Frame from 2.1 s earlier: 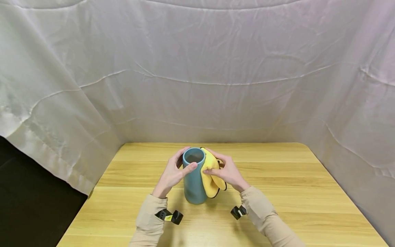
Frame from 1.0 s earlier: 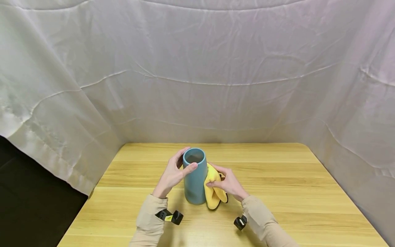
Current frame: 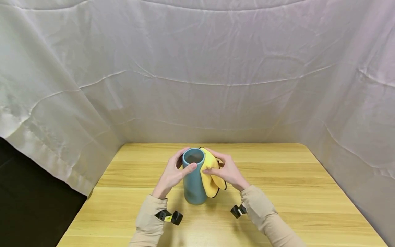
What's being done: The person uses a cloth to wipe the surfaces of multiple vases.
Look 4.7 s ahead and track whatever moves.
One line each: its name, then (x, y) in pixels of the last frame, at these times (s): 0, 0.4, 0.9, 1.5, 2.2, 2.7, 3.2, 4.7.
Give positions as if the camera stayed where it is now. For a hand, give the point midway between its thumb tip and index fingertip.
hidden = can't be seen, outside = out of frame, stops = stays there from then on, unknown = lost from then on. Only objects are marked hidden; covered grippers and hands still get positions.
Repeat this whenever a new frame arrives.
yellow cloth with black trim: (211, 176) (212, 182) (214, 188) (212, 178) (212, 178) (214, 188) stops
right hand: (204, 159) (205, 166) (206, 173) (205, 163) (205, 163) (206, 173) stops

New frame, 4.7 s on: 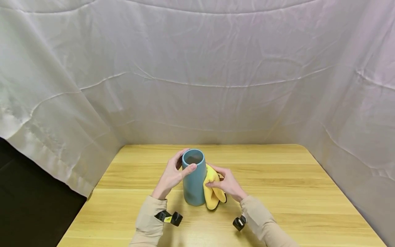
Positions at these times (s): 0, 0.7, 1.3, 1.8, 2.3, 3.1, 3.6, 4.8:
yellow cloth with black trim: (213, 189) (211, 177) (211, 182) (213, 189) (212, 183) (211, 178) (213, 190) (211, 177)
right hand: (206, 173) (204, 162) (205, 166) (206, 174) (205, 167) (204, 162) (206, 175) (204, 161)

